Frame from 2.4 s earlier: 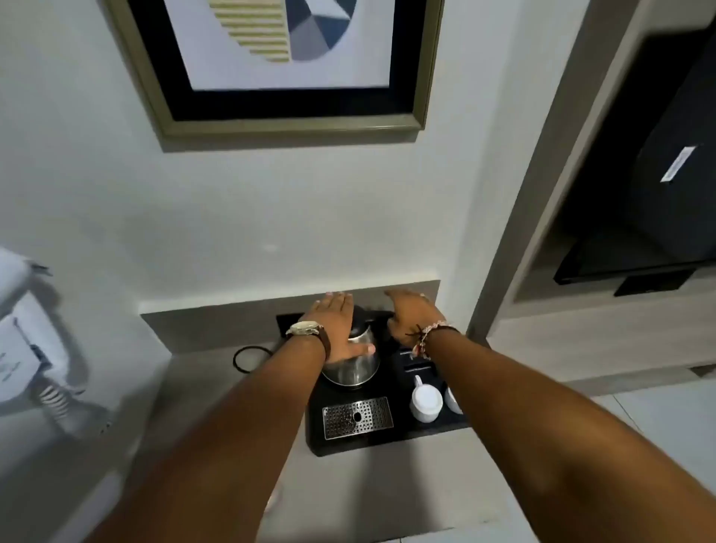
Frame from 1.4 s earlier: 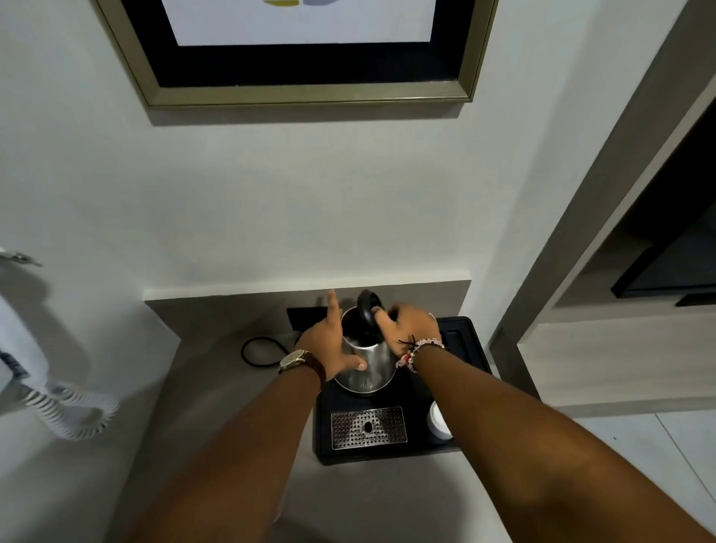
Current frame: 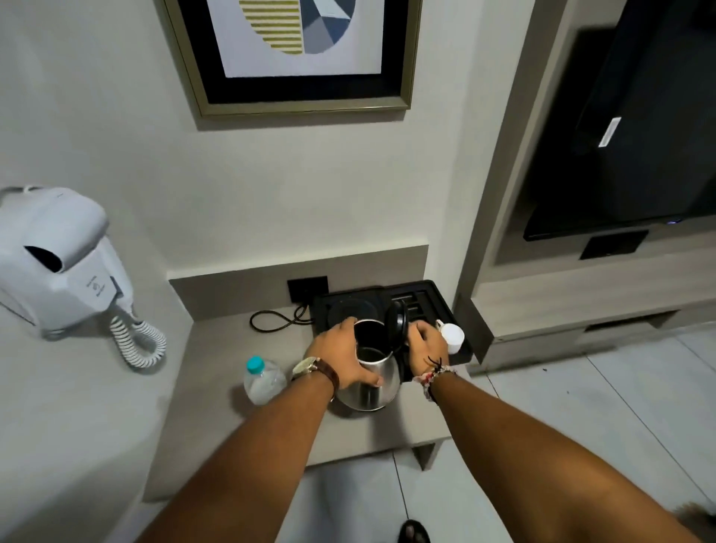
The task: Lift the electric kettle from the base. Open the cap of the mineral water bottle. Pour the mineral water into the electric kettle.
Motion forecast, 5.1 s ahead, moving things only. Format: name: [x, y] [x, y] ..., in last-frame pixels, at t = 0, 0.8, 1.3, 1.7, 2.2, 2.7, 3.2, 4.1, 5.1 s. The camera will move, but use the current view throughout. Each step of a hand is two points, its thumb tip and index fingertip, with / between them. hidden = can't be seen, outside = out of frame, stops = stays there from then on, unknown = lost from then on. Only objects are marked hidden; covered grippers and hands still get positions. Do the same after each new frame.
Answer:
stainless steel electric kettle with black lid: [370, 367] [385, 399] [375, 399] [365, 403] [361, 407] [360, 408] [363, 402] stops
clear plastic water bottle with teal label: [266, 384] [266, 384] [266, 384] [266, 384] [266, 384] [266, 384] [266, 384] [310, 406] [321, 421]
teal bottle cap: [255, 365] [255, 365] [255, 365] [255, 365] [256, 363] [318, 387] [335, 442] stops
left hand: [387, 383]/[356, 322] [399, 417]/[358, 357] [384, 420]/[348, 361] [338, 432]/[312, 392] [249, 370]/[253, 355] [326, 395]/[313, 382] [337, 447]/[326, 435] [314, 442]/[300, 401] [313, 463]/[298, 416]
right hand: [407, 322]/[408, 343] [413, 358]/[410, 373] [399, 366]/[396, 376] [366, 398]/[397, 365] [361, 400]/[396, 372] [361, 401]/[395, 372] [363, 401]/[396, 371] stops

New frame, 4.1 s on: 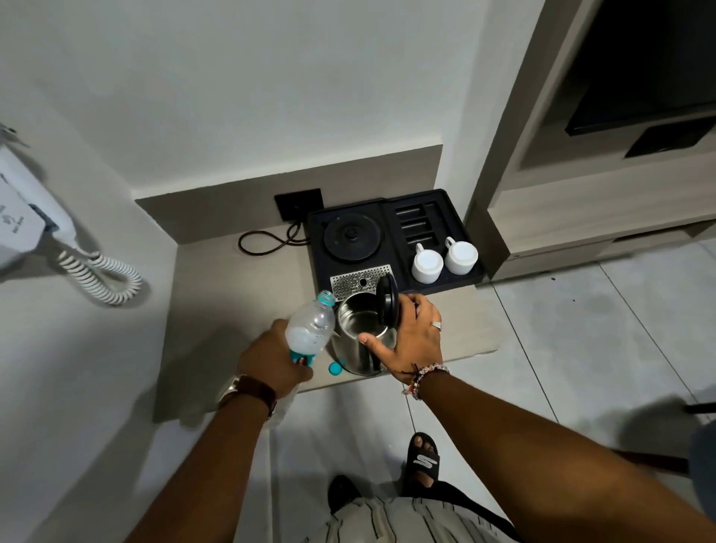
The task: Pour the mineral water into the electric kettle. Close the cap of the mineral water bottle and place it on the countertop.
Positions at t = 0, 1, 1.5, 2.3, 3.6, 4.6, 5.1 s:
clear plastic water bottle with teal label: [303, 343] [316, 359] [316, 358] [315, 355] [289, 324] stops
teal bottle cap: [335, 368] [335, 368] [335, 368] [335, 368] [336, 367] [259, 297] [255, 297]
left hand: [311, 374]/[294, 334] [310, 398]/[293, 351] [310, 397]/[292, 350] [322, 391]/[302, 341] [341, 380]/[331, 360] [266, 302]/[256, 291] [266, 298]/[253, 285]

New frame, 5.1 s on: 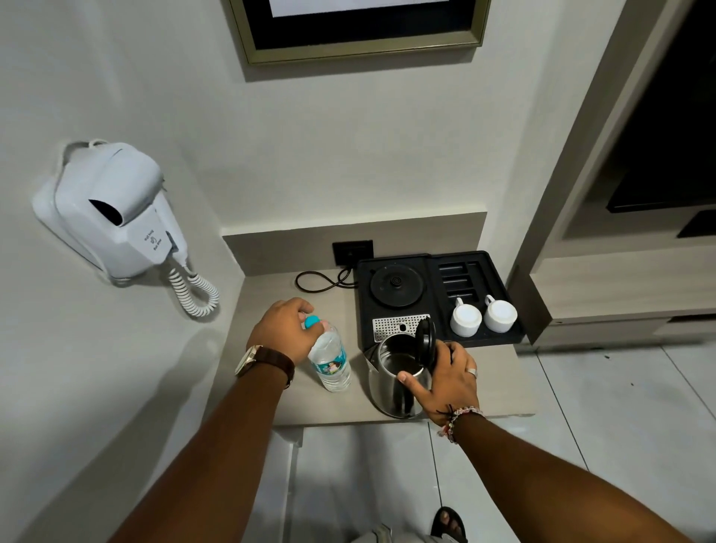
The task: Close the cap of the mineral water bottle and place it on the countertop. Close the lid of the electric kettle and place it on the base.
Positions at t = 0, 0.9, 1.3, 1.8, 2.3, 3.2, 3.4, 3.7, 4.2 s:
stainless steel electric kettle with black lid: [399, 374] [405, 373] [408, 374] [414, 363] [403, 268] [405, 258] stops
left hand: [321, 324]/[312, 312] [402, 368]/[397, 324] [409, 404]/[397, 322] [416, 392]/[416, 315] [407, 284]/[398, 234] [407, 272]/[394, 232] [405, 273]/[393, 223] [409, 273]/[400, 216] [401, 267]/[404, 219]
right hand: [403, 371]/[436, 347] [404, 389]/[435, 342] [407, 391]/[431, 347] [414, 379]/[441, 331] [404, 273]/[420, 235] [408, 261]/[416, 231] [405, 261]/[417, 228] [422, 267]/[439, 229] [443, 263]/[441, 224]

